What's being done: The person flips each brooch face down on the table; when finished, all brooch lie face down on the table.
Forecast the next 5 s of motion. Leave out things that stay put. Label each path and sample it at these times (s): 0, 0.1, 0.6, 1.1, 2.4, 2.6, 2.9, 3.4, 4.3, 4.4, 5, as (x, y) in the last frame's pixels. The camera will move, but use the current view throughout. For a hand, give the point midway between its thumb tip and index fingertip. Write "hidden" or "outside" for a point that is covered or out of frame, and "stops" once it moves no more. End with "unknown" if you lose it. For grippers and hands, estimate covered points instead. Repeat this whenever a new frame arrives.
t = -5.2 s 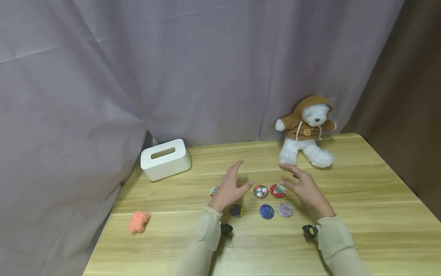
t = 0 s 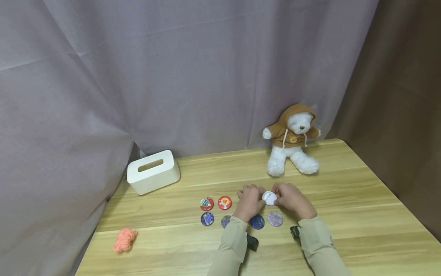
left hand: (273, 198) (273, 198) (271, 198) (263, 191) (253, 199) (253, 202) (253, 204) (253, 200) (253, 197) (253, 195) (256, 200)
right hand: (280, 199) (280, 199) (280, 195) (275, 190) (261, 201) (262, 201) (261, 203) (263, 198) (263, 194) (262, 195) (263, 198)

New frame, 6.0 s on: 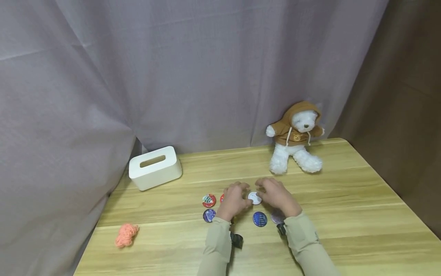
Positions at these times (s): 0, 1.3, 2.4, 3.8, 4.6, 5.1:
red brooch with yellow figure: (223, 199) (223, 199) (225, 200) (228, 193) (234, 196) (234, 196)
left hand: (258, 194) (227, 188) (231, 200) (232, 193) (237, 192) (238, 195)
right hand: (264, 188) (241, 182) (238, 199) (240, 191) (247, 192) (246, 194)

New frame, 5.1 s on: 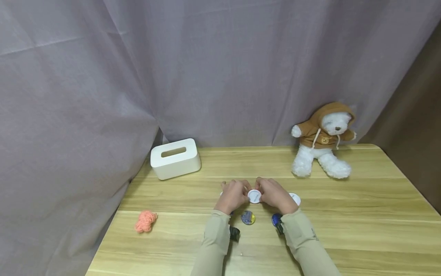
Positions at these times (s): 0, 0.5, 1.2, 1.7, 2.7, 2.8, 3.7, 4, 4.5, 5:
left hand: (257, 194) (258, 194) (260, 196) (255, 190) (234, 190) (232, 191) (228, 198) (229, 198) (229, 198) (234, 192)
right hand: (266, 195) (265, 195) (266, 198) (263, 193) (244, 191) (242, 192) (238, 197) (238, 197) (239, 196) (245, 192)

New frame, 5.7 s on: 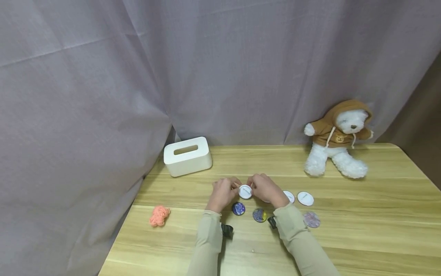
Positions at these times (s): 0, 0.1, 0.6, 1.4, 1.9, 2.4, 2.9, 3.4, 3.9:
left hand: (248, 186) (248, 187) (248, 193) (247, 194) (246, 199) (242, 205) (242, 210) (243, 207) (245, 205)
right hand: (257, 189) (257, 189) (258, 192) (259, 193) (257, 197) (253, 206) (253, 209) (253, 207) (255, 205)

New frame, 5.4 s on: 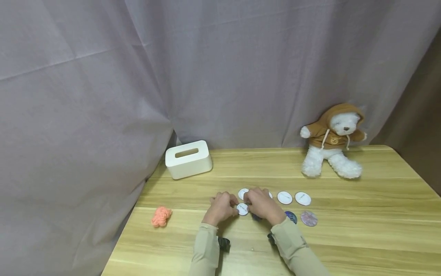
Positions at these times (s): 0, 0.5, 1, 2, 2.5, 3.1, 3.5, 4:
left hand: (246, 209) (251, 202) (255, 211) (259, 215) (260, 209) (265, 208) (264, 208) (266, 212)
right hand: (256, 207) (262, 201) (272, 210) (272, 216) (271, 211) (274, 209) stops

